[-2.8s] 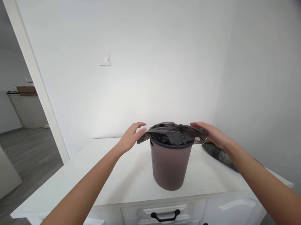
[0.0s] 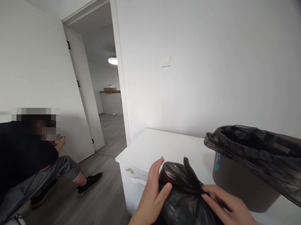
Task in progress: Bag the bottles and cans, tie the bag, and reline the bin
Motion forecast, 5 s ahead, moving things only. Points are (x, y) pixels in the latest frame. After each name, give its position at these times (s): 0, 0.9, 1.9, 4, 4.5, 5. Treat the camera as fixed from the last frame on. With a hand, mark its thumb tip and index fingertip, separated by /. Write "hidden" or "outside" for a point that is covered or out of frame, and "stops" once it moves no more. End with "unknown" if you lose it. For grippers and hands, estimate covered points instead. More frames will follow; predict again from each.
translucent black trash bag: (183, 195) (177, 165) (175, 159) hidden hidden (177, 164)
left hand: (170, 186)/(165, 161) (173, 154)/(173, 152) (163, 141)/(164, 141) (171, 212)/(178, 192) (163, 183)/(164, 167) (158, 181)/(159, 161)
right hand: (199, 194)/(199, 189) (182, 151)/(181, 150) (191, 149)/(191, 151) unknown

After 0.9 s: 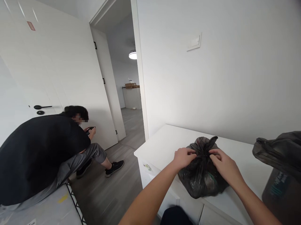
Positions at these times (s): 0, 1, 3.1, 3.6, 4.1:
translucent black trash bag: (202, 170) (200, 163) hidden hidden (203, 172)
left hand: (197, 156)/(197, 153) (184, 139)/(185, 139) (192, 223)/(202, 204) (183, 190)/(186, 172) (177, 186)/(180, 164)
right hand: (209, 155)/(208, 154) (224, 154)/(224, 157) unknown

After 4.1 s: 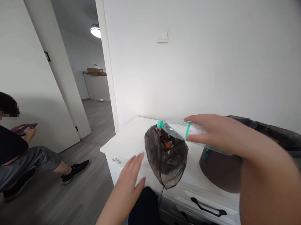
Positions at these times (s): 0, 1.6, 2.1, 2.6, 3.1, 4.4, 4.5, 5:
translucent black trash bag: (166, 157) (169, 156) (173, 158) (172, 154) (165, 145) stops
clear bottle with teal cap: (188, 132) (121, 132) stops
clear bottle with teal cap: hidden hidden hidden (171, 120) (154, 137) (131, 122) (129, 124) (130, 125)
left hand: (145, 176)/(147, 155) (167, 157)/(167, 161) (164, 160)/(165, 161) (163, 162)/(167, 155) (153, 146)/(146, 136) (142, 157)/(146, 151) (142, 158)/(146, 151) (141, 155)/(145, 150)
right hand: (185, 133)/(184, 124) (177, 162)/(168, 160) unknown

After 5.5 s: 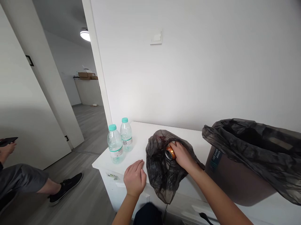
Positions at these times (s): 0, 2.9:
orange soda can: (171, 152) (137, 136)
left hand: (141, 169)/(145, 162) (141, 176)/(146, 168)
right hand: (179, 155)/(168, 146) (176, 143)/(179, 139)

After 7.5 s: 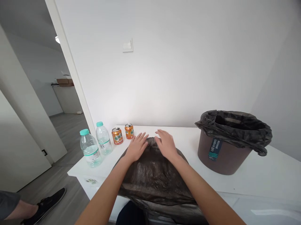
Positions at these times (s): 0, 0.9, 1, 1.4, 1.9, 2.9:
translucent black trash bag: (153, 175) (154, 178) (156, 180) (160, 180) (158, 178) (155, 181)
left hand: (147, 141)/(149, 135) (147, 153)/(144, 147) (146, 154)/(144, 148) (133, 158)/(134, 151) (170, 208)/(171, 188) (189, 224)/(197, 208)

